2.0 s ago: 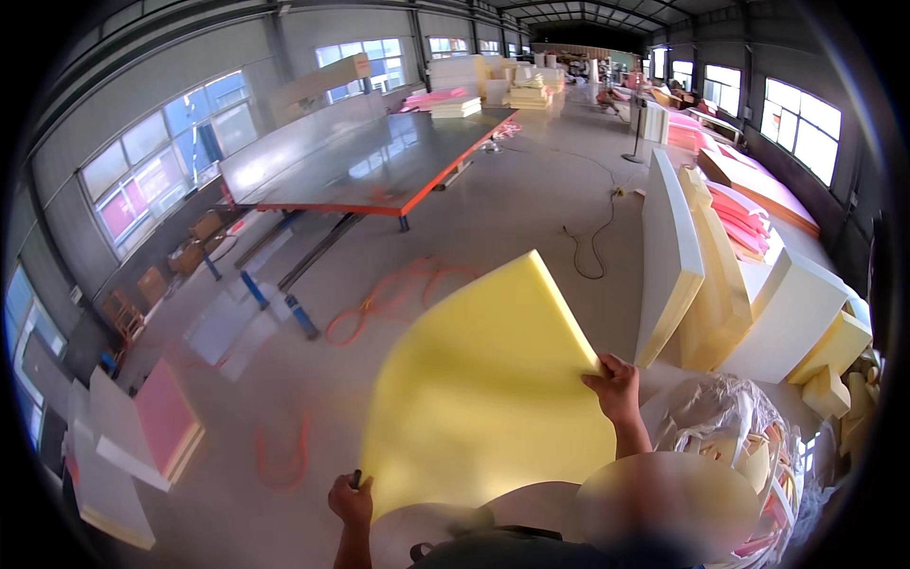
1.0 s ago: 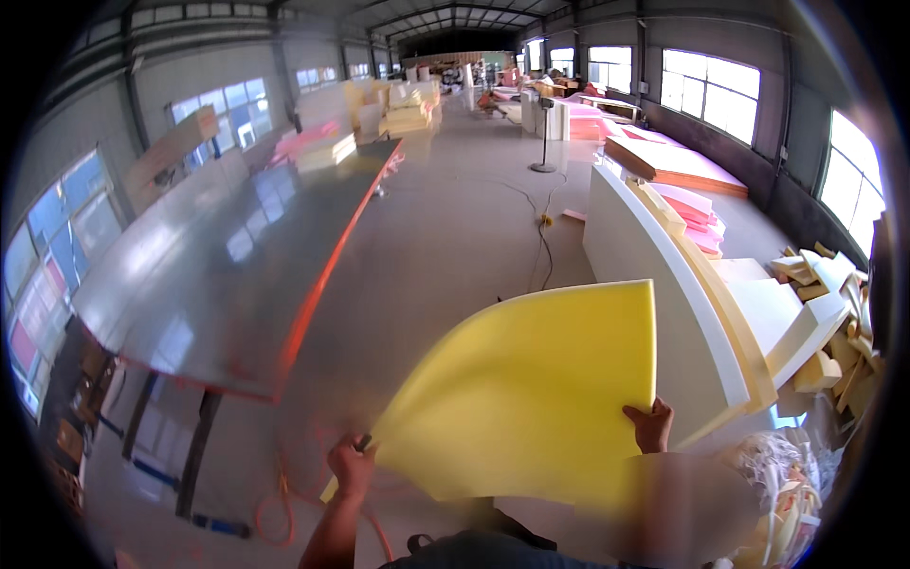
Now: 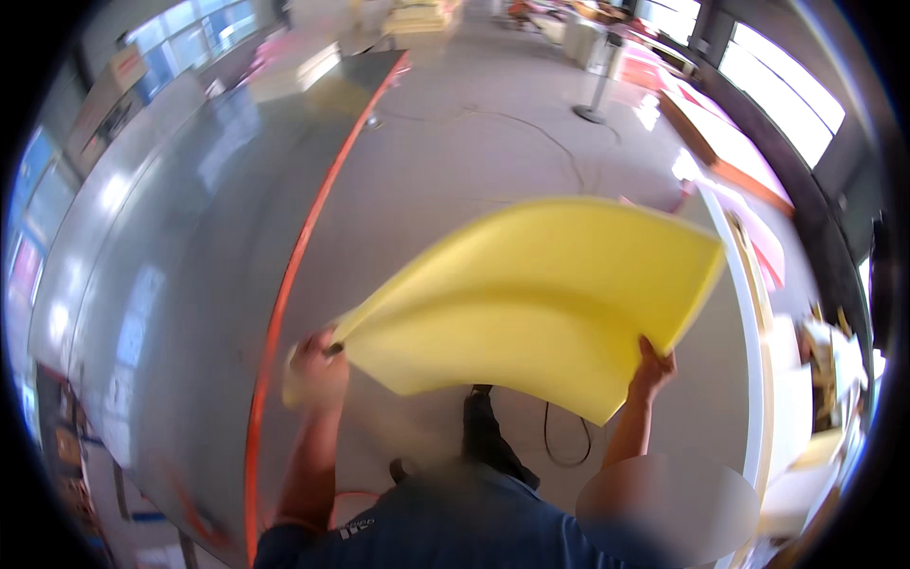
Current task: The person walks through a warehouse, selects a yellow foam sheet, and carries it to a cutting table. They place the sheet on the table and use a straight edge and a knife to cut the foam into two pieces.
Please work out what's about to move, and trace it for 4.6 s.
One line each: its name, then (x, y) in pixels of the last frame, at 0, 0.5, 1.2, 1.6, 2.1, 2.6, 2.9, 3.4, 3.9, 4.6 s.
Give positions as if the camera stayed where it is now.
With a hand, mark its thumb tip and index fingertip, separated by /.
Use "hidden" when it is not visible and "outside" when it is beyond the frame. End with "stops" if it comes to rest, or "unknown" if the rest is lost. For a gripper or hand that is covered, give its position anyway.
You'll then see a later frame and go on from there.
large yellow foam sheet: (533, 302) (530, 168) (547, 92) (479, 48) (464, 32) (443, 17) (445, 15) (454, 9) (433, 1) outside
black marker pen: (333, 350) (478, 131) (525, 64) (425, 45) (416, 40) (417, 31) (418, 27) (431, 15) (415, 13) (382, 7)
left hand: (338, 344)/(332, 336) (463, 126)/(462, 123) (515, 63)/(514, 63) (429, 46)/(427, 43) (421, 42)/(417, 40) (418, 31)/(415, 30) (422, 28)/(420, 28) (433, 15)/(431, 15) (417, 13)/(414, 14) (385, 6)/(382, 7)
right hand: (640, 340)/(649, 331) (599, 213)/(605, 212) (568, 127)/(575, 126) (522, 62)/(525, 62) (490, 32)/(492, 31) (467, 16)/(467, 14) (469, 13)/(470, 12) (478, 4)/(480, 3) outside outside

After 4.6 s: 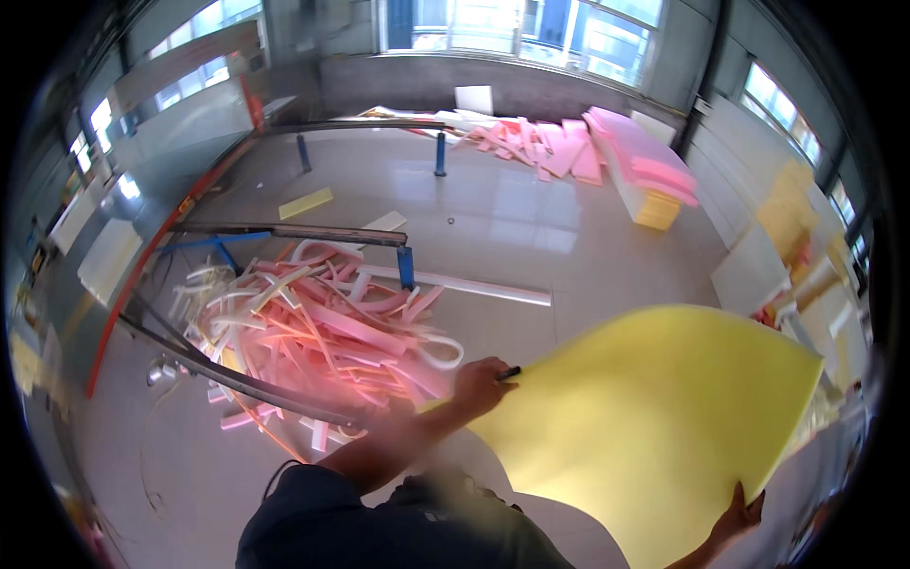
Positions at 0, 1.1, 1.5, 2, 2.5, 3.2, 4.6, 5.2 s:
large yellow foam sheet: (647, 420) (503, 103) (415, 87) (347, 88) (261, 107) (195, 81) (204, 168) (203, 169)
black marker pen: (508, 373) (421, 135) (347, 125) (301, 120) (245, 126) (175, 85) hidden (174, 208)
left hand: (516, 387)/(504, 376) (430, 136)/(423, 136) (356, 123)/(348, 125) (309, 120)/(304, 122) (253, 131)/(251, 133) (167, 99)/(166, 91) (192, 198)/(186, 203) (181, 204)/(179, 209)
right hand: (740, 491)/(755, 480) (557, 106)/(558, 101) (449, 67)/(449, 64) (378, 72)/(376, 69) (263, 92)/(260, 92) (205, 49)/(208, 49) (240, 156)/(241, 158) (233, 160)/(234, 162)

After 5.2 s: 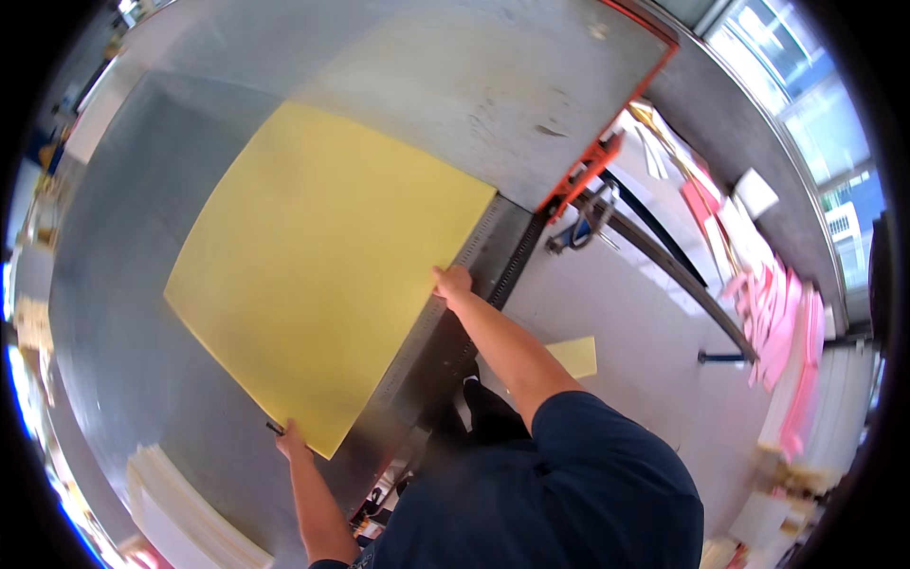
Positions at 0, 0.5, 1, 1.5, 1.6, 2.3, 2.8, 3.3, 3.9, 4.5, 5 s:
large yellow foam sheet: (324, 263) (328, 261) (332, 275) (306, 262) (305, 261) (307, 256) (313, 256) (314, 255) (327, 256) (350, 270) (351, 266)
black marker pen: (274, 428) (276, 426) (281, 417) (296, 424) (299, 423) (302, 427) (293, 422) (293, 417) (280, 410) hidden hidden
grey sliding tabletop with red edge: (164, 242) (164, 242) (164, 242) (162, 259) (159, 256) (156, 241) (164, 236) (163, 230) (181, 232) (207, 274) (197, 268)
left hand: (291, 418)/(286, 419) (291, 418)/(284, 418) (293, 421)/(285, 419) (299, 419)/(296, 428) (304, 420)/(300, 428) (304, 420)/(303, 430) (296, 412)/(296, 427) (295, 408)/(295, 422) (283, 401)/(284, 414) (399, 465)/(387, 460) (403, 461)/(385, 456)
right hand: (436, 270)/(439, 277) (439, 272)/(444, 279) (440, 274)/(457, 264) (410, 317)/(405, 290) (414, 317)/(409, 289) (417, 315)/(414, 286) (414, 314)/(411, 286) (413, 313)/(410, 284) (407, 309)/(405, 283) (402, 306)/(402, 282) (400, 308)/(401, 282)

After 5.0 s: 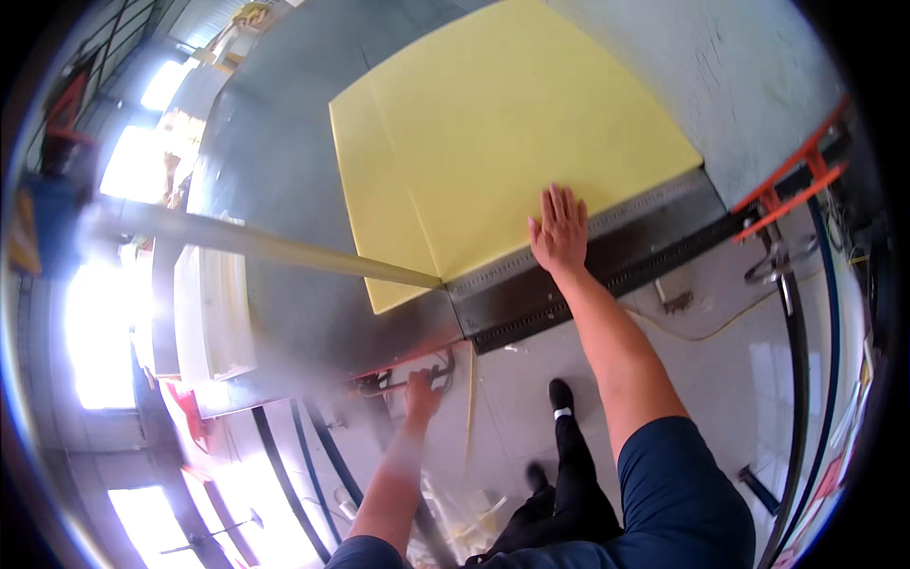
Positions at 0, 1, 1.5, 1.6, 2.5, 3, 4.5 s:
large yellow foam sheet: (505, 149) (478, 136) (498, 119) (503, 117) (480, 107) (482, 98) (491, 177)
black marker pen: hidden hidden hidden hidden (445, 200) (467, 191) hidden
narrow yellow foam strip: (378, 206) (378, 206) (381, 201) (365, 215) (311, 250) stops
grey sliding tabletop with red edge: (355, 92) (325, 76) (340, 71) stops
metal handwheel: (781, 259) (781, 259) (781, 259) (781, 259) (781, 259) (781, 259) (758, 274)
left hand: (441, 390)/(429, 373) (433, 379)/(423, 364) (387, 299)/(378, 316) (368, 319)/(359, 335) (464, 203)/(452, 213) (477, 197)/(466, 198) (403, 297)/(392, 304)
right hand: (535, 219)/(549, 192) (550, 228)/(559, 197) (548, 232)/(557, 199) (548, 232)/(557, 199) (543, 246)/(547, 199) (546, 245)/(548, 202) (776, 259)/(775, 274)

